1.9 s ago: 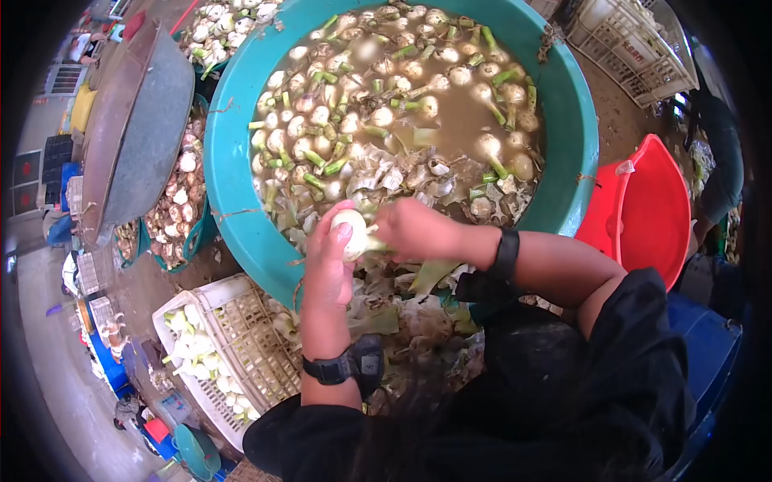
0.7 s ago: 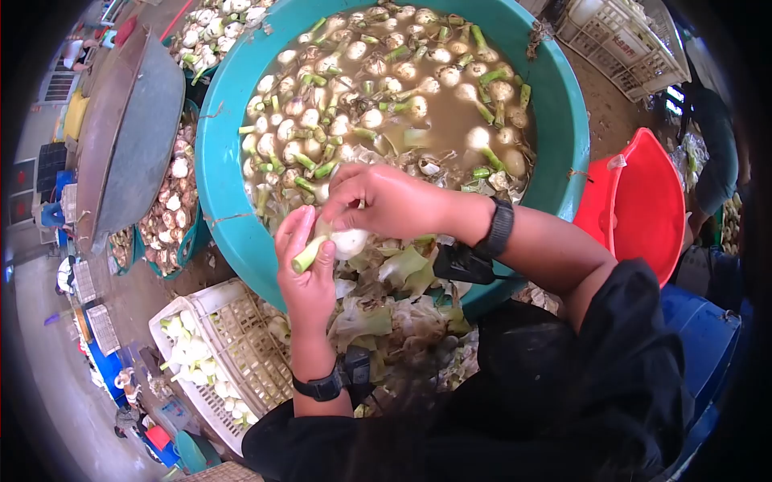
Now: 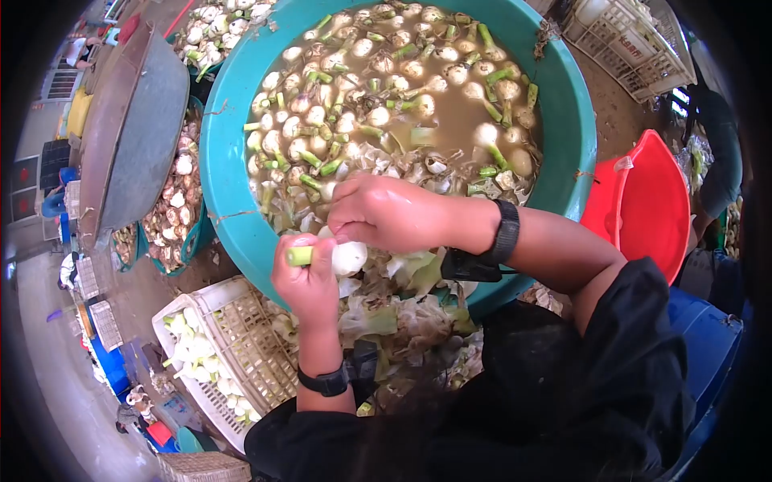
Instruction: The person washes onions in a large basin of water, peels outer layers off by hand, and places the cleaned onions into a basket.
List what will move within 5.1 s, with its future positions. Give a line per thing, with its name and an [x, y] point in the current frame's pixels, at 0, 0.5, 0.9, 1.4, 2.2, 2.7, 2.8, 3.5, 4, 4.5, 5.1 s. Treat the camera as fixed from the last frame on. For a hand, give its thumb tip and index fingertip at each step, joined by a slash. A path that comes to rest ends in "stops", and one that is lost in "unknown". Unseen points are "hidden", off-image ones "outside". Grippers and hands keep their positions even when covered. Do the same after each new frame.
white onion with green stalk: [343, 257] [323, 244] [308, 241] hidden hidden hidden hidden hidden hidden hidden hidden
white onion with green stalk: [486, 136] [486, 136] [486, 136] [480, 127] [341, 240] [343, 235] [313, 234] [200, 377] hidden hidden hidden
white onion with green stalk: [520, 161] [520, 161] [520, 161] [520, 161] [520, 161] [520, 161] [520, 161] [418, 204] [351, 235] [354, 249] [285, 245]
white onion with green stalk: [474, 93] [474, 93] [474, 93] [474, 93] [474, 93] [474, 93] [474, 93] [474, 93] [474, 93] [474, 93] [461, 108]
left hand: [319, 232]/[310, 234] [284, 226]/[299, 245] [263, 235]/[297, 228] [198, 378]/[206, 362] [328, 217]/[336, 197] [349, 234]/[336, 214] [317, 231]/[312, 218] [204, 387]/[210, 368] [312, 221]/[333, 207] [330, 227]/[330, 204] [268, 253]/[286, 238]
right hand: [352, 240]/[351, 231] [338, 234]/[333, 220] [378, 237]/[370, 211] [472, 136]/[480, 133] [359, 218]/[364, 225] [363, 201]/[354, 212] [371, 222]/[362, 228] [493, 157]/[487, 154] [368, 216]/[367, 208] [366, 227]/[376, 238] [414, 157]/[387, 156]

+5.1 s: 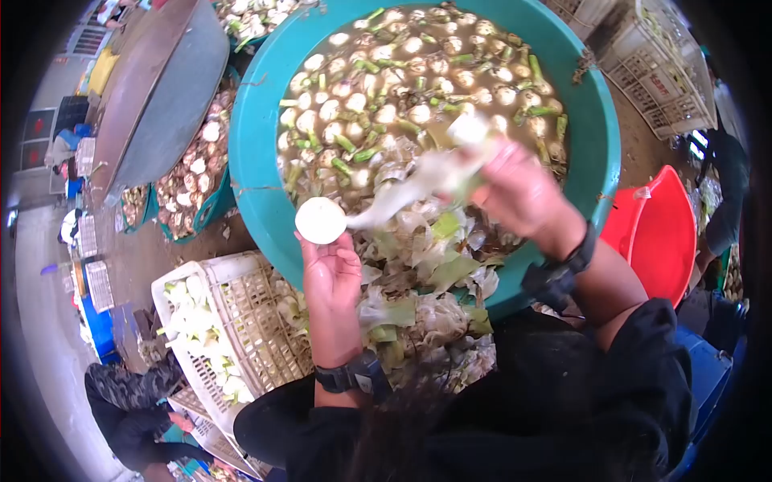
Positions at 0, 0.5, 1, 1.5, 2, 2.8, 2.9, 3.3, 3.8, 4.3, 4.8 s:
white onion with green stalk: [500, 122] [492, 125] [381, 215] [386, 216] [399, 221] [229, 293] [216, 299] [710, 238] hidden hidden hidden
white onion with green stalk: hidden hidden hidden hidden hidden hidden hidden [476, 120] [378, 204] [392, 208] [403, 216]
left hand: [299, 228]/[318, 216] [199, 332]/[213, 309] [369, 189]/[383, 194] [365, 193]/[388, 200] [409, 229]/[410, 193] [228, 278]/[234, 273] [214, 283]/[220, 277] [566, 158]/[526, 112] [378, 185]/[380, 173] [398, 198]/[394, 165] [401, 220]/[405, 195]
right hand: [477, 152]/[449, 147] [489, 133]/[494, 131] [412, 233]/[420, 234] [414, 223]/[417, 236] [406, 195]/[409, 205] [484, 151]/[486, 138] [509, 142]/[506, 127] [475, 130]/[482, 126] [438, 227]/[442, 216] [421, 214]/[426, 220] [421, 199]/[416, 200]

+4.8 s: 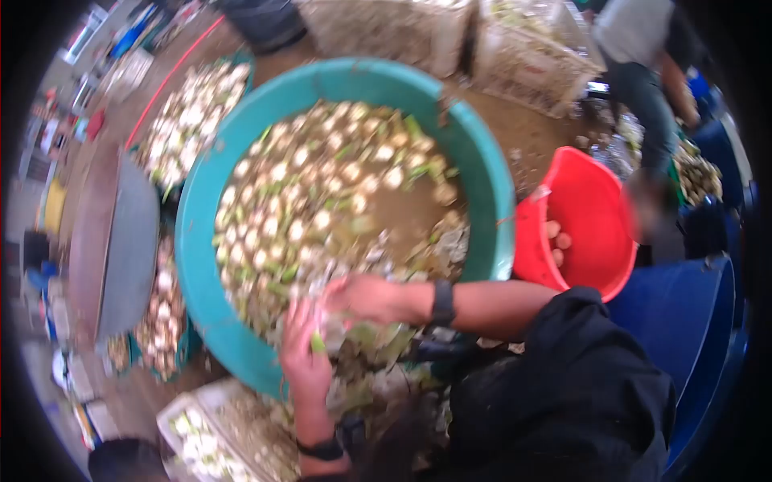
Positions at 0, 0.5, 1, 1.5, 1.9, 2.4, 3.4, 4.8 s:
white onion with green stalk: [316, 325] [281, 333] [284, 333] [284, 335] [286, 338] hidden hidden hidden
white onion with green stalk: hidden [437, 228] [437, 228] [437, 228] [437, 228] [394, 263] [316, 322] [289, 334]
left hand: [317, 328]/[311, 309] [252, 334]/[267, 327] [259, 337]/[276, 336] [262, 343]/[275, 344] [264, 345]/[273, 334] [217, 466]/[223, 458] [301, 313]/[298, 294] [273, 331]/[275, 322]
right hand: [323, 308]/[322, 309] [314, 333]/[298, 312] [309, 324]/[307, 314] [305, 321]/[304, 318] [304, 321]/[296, 319] [434, 233]/[435, 228] [324, 309]/[331, 315] [323, 362]/[337, 356]

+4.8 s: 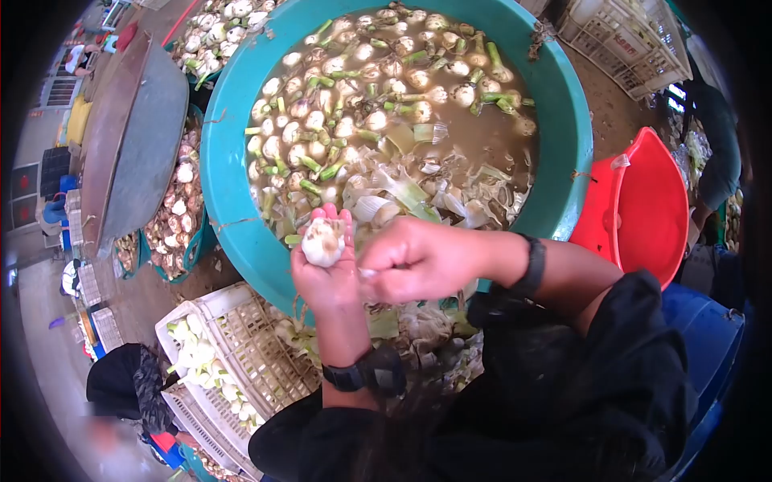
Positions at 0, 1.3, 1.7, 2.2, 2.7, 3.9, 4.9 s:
white onion with green stalk: [322, 242] [663, 228] hidden hidden hidden hidden hidden
white onion with green stalk: hidden hidden [415, 164] [348, 235] [373, 232] [314, 250] hidden
white onion with green stalk: hidden hidden hidden [502, 142] [502, 142] [502, 142] [359, 220]
left hand: [302, 236]/[307, 225] [301, 222]/[306, 198] [356, 186]/[372, 181] [336, 210]/[351, 214] [371, 244]/[361, 205] [295, 246]/[310, 236] [341, 200]/[365, 213]
right hand: [369, 286]/[385, 280] [492, 70]/[474, 74] [416, 138]/[417, 122] [376, 229]/[380, 229] [373, 200]/[373, 217] [377, 244]/[402, 226] [393, 231]/[399, 223]

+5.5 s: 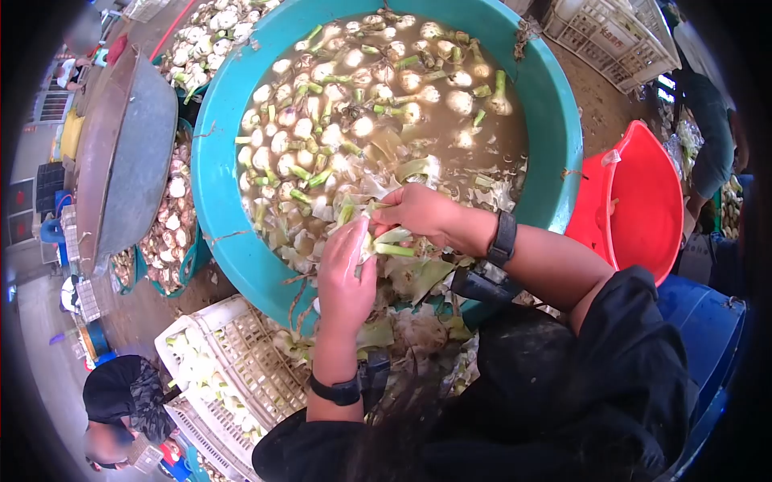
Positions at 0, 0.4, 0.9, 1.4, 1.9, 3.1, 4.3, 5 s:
white onion with green stalk: [365, 245] [355, 239] [310, 246] [308, 252] [318, 244] [596, 195] hidden hidden
white onion with green stalk: [464, 137] [464, 137] [464, 137] [464, 137] [464, 137] hidden [356, 242] [233, 331]
left hand: [370, 253]/[351, 211] [361, 250]/[358, 219] [289, 246]/[291, 241] [286, 248]/[305, 246] [296, 246]/[315, 243] [278, 260]/[302, 238] [362, 245]/[355, 212] [224, 334]/[236, 323]
right hand: [373, 213]/[373, 222] [372, 226]/[374, 234] [359, 237]/[345, 217] [363, 235]/[361, 223] [359, 240]/[362, 233] [436, 111]/[406, 146] [369, 210]/[374, 227] [448, 155]/[447, 146]

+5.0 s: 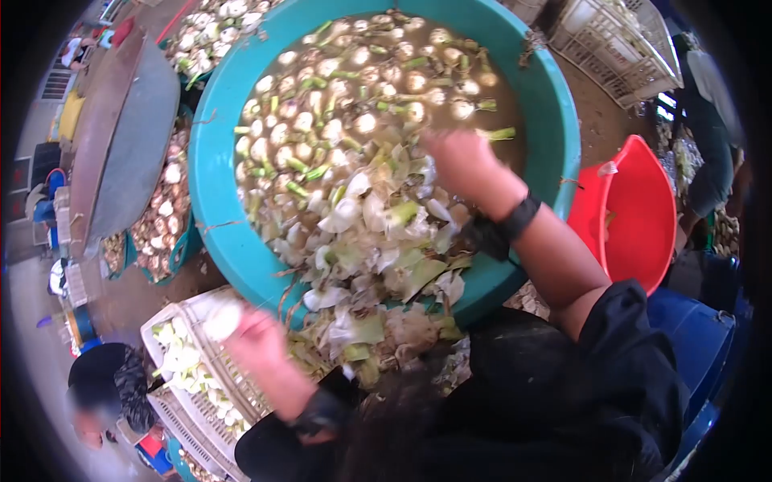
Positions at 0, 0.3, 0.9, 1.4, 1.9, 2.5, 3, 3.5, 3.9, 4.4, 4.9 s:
white onion with green stalk: [482, 137] [449, 141] [338, 239] [330, 230] [321, 257] [324, 258] [274, 262] hidden hidden hidden hidden
white onion with green stalk: hidden hidden [487, 129] [487, 129] [487, 129] [487, 129] [487, 129] [514, 126] [391, 170] [359, 250] [383, 253]
left hand: [212, 323]/[225, 313] [193, 344]/[207, 326] [308, 219]/[330, 212] [351, 249]/[345, 224] [322, 249]/[319, 242] [321, 250]/[310, 246] [254, 259]/[266, 252] [211, 372]/[214, 378] [326, 211]/[339, 199] [327, 229]/[329, 220] [363, 246]/[345, 208]
right hand: [448, 157]/[448, 147] [452, 157]/[462, 147] [359, 232]/[364, 241] [351, 202]/[347, 210] [336, 233]/[327, 221] [336, 251]/[319, 231] [398, 219]/[403, 204] [465, 102]/[499, 91] [372, 139]/[377, 120] [366, 247]/[376, 244] [358, 226]/[369, 229]

